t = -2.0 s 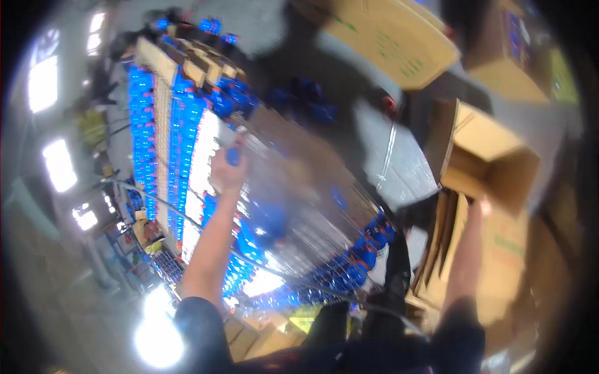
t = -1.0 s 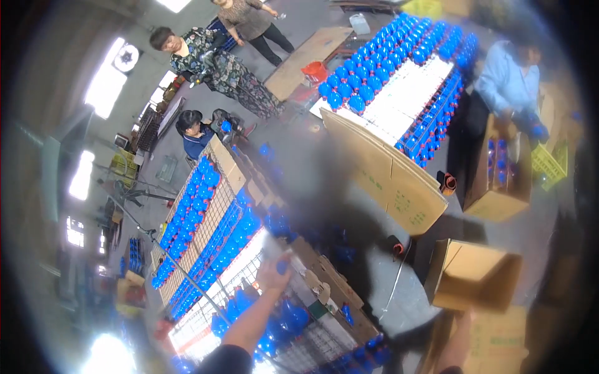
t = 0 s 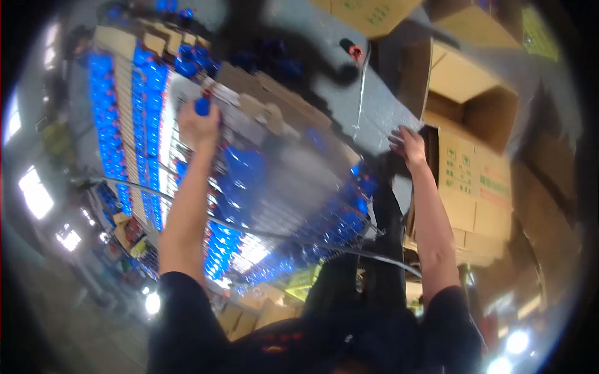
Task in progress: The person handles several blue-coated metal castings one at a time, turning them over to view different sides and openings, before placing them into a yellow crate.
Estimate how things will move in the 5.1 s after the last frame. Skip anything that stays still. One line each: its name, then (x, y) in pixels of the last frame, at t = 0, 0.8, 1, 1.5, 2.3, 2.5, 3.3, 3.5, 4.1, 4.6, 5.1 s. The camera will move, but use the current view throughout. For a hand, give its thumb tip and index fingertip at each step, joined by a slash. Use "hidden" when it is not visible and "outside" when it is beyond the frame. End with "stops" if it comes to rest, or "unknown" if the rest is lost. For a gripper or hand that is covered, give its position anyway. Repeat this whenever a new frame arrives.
blue casting with red rims: (202, 106) (191, 128) (191, 126) (194, 125) (201, 128) (199, 128) (197, 128) (197, 124) (197, 128) (200, 124) (205, 120)
blue casting with red rims: hidden (289, 73) (289, 71) (307, 41) (327, 38) stops
blue casting with red rims: hidden (243, 64) (243, 64) (243, 64) (243, 64) (242, 65) (276, 36) (291, 35) stops
left hand: (213, 106)/(197, 105) (200, 123)/(190, 117) (201, 123)/(192, 117) (203, 123)/(195, 116) (208, 128)/(200, 118) (207, 129)/(198, 118) (204, 129)/(196, 117) (204, 128)/(197, 116) (203, 129)/(197, 116) (206, 123)/(200, 112) (212, 117)/(202, 110)
right hand: (398, 129)/(394, 128) (298, 88)/(303, 81) (303, 80)/(302, 77) (310, 47)/(313, 50) (255, 68)/(258, 62) (252, 69)/(254, 63) (291, 38)/(290, 33) (304, 40)/(302, 36) (274, 78)/(273, 70) (295, 52)/(300, 46) (383, 140)/(384, 133)

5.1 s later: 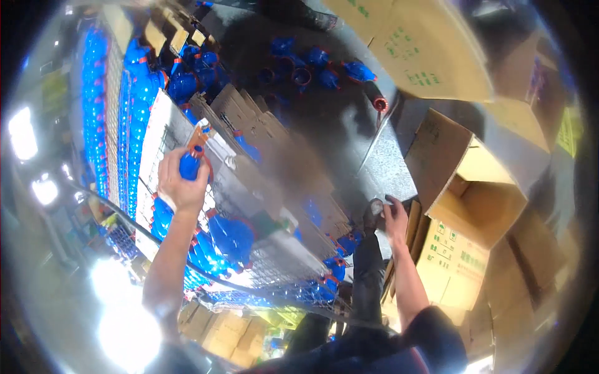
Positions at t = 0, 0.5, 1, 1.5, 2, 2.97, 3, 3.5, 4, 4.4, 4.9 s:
blue casting with red rims: (192, 165) (190, 143) (252, 344) (231, 365) outside outside outside (278, 364) (290, 348) stops
left hand: (201, 160)/(189, 150) (194, 158)/(172, 144) (240, 345)/(245, 334) (212, 370)/(219, 361) outside outside outside (282, 367)/(282, 363) (296, 351)/(297, 348) stops
right hand: (385, 206)/(388, 197) (396, 311)/(398, 305) (370, 324)/(376, 320) outside outside outside outside (270, 369)/(265, 368) (273, 329)/(274, 327) (260, 324)/(262, 323) (257, 325)/(260, 325)

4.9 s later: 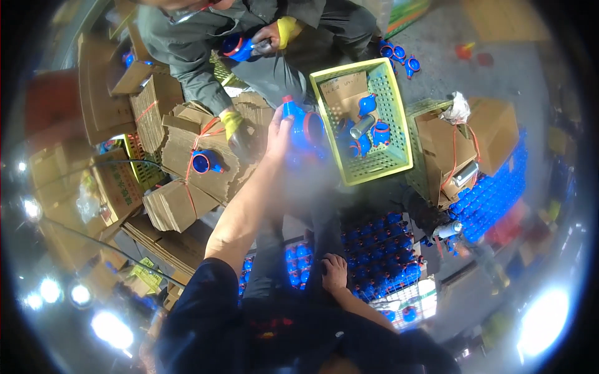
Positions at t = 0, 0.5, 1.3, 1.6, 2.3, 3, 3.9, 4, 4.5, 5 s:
blue casting with red rims: (303, 127) (303, 122) (311, 112) (327, 113) stops
blue casting with red rims: (204, 162) (204, 162) (204, 162) (204, 162) (215, 176) (151, 255) (164, 274) (165, 274) (157, 281) (156, 285)
left hand: (291, 116)/(292, 105) (289, 110)/(286, 98) (305, 99)/(300, 87) (274, 122)/(254, 102) (204, 185)/(207, 180) (146, 291)/(163, 270) (172, 285)/(176, 266) (178, 279)/(182, 266) (163, 309)/(164, 289) (158, 328)/(158, 313)
right hand: (322, 268)/(322, 262) (322, 267)/(323, 261) (328, 267)/(327, 261) (328, 266)/(328, 260) (275, 231)/(273, 217) (135, 296)/(123, 272) (157, 336)/(139, 320) (160, 339)/(139, 328) (130, 329)/(125, 298) (137, 298)/(146, 274)

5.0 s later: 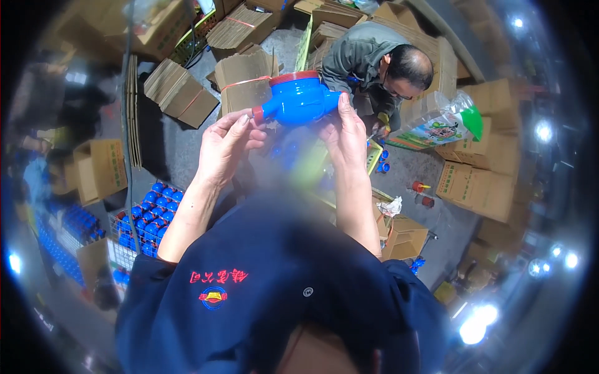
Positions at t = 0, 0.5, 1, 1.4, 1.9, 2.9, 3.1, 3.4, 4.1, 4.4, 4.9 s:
blue casting with red rims: (299, 100) (290, 103) (292, 109) (300, 117) (305, 118) (279, 118) (278, 119) (279, 126) (295, 131) (318, 142) (345, 121)
left hand: (244, 116)/(254, 110) (243, 124)/(252, 112) (260, 149)/(265, 124) (275, 161)/(276, 138) (277, 166)/(280, 148) (282, 162)/(265, 118) (278, 159)/(266, 118) (265, 161)/(274, 125) (252, 121)/(293, 140) (283, 139)/(300, 139) (320, 146)/(336, 95)
right hand: (348, 96)/(329, 94) (335, 99)/(314, 93) (317, 93)/(296, 83) (331, 83)/(304, 68) (337, 84)/(305, 66) (308, 82)/(277, 61) (308, 76)/(271, 64) (329, 73)/(269, 71) (321, 104)/(311, 86) (338, 126)/(337, 99) (362, 139)/(369, 108)

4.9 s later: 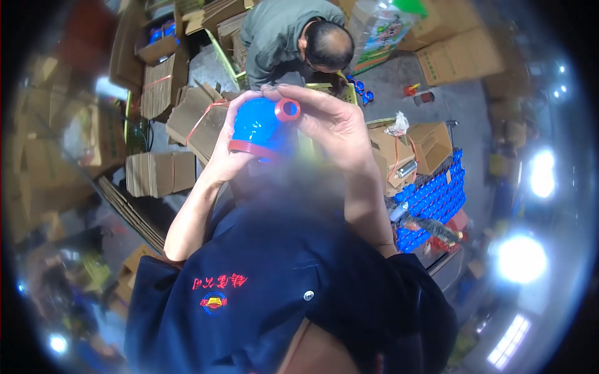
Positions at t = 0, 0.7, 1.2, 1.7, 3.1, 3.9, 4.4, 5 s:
blue casting with red rims: (262, 126) (291, 130) (378, 194) (430, 203) (476, 139) (478, 142) (479, 150) (474, 147)
gooseneck work lamp: hidden hidden hidden (511, 259) (539, 190) (539, 185) (502, 286) (535, 200)
left hand: (274, 147)/(256, 92) (295, 154)/(303, 92) (356, 217)/(369, 167) (431, 214)/(427, 198) (474, 155)/(475, 126) (477, 157)/(477, 129) (476, 165)/(480, 136) (469, 161)/(478, 133)
right hand: (296, 121)/(281, 88) (324, 145)/(344, 118) (384, 193)/(396, 185) (472, 247)/(476, 251) (469, 259)/(467, 254) stops

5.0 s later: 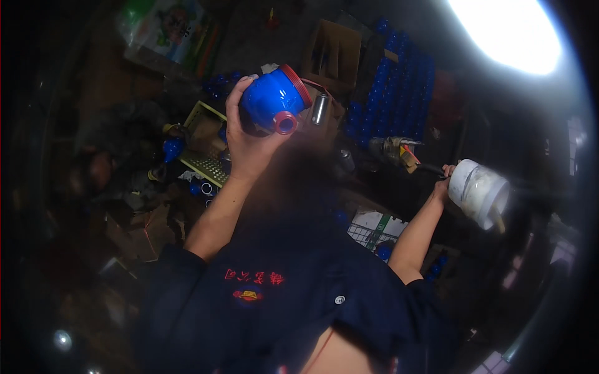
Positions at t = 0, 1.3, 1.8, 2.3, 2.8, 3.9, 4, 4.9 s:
blue casting with red rims: (274, 100) (221, 164) (220, 162) (217, 172) (207, 179) (237, 171) (239, 170) (253, 172)
gooseneck work lamp: (507, 32) (477, 181) stops
left hand: (293, 123)/(253, 78) (248, 168)/(205, 163) (248, 166)/(198, 169) (248, 170)/(199, 178) (228, 183)/(190, 180) (192, 196)/(191, 177) (195, 194)/(194, 175) (233, 161)/(232, 156)
right hand: (463, 170)/(460, 160) (231, 162)/(233, 152) (229, 150)/(230, 148) (226, 165)/(231, 159) (250, 153)/(231, 141) (268, 160)/(264, 153) (271, 157)/(266, 151) (261, 183)/(258, 152)

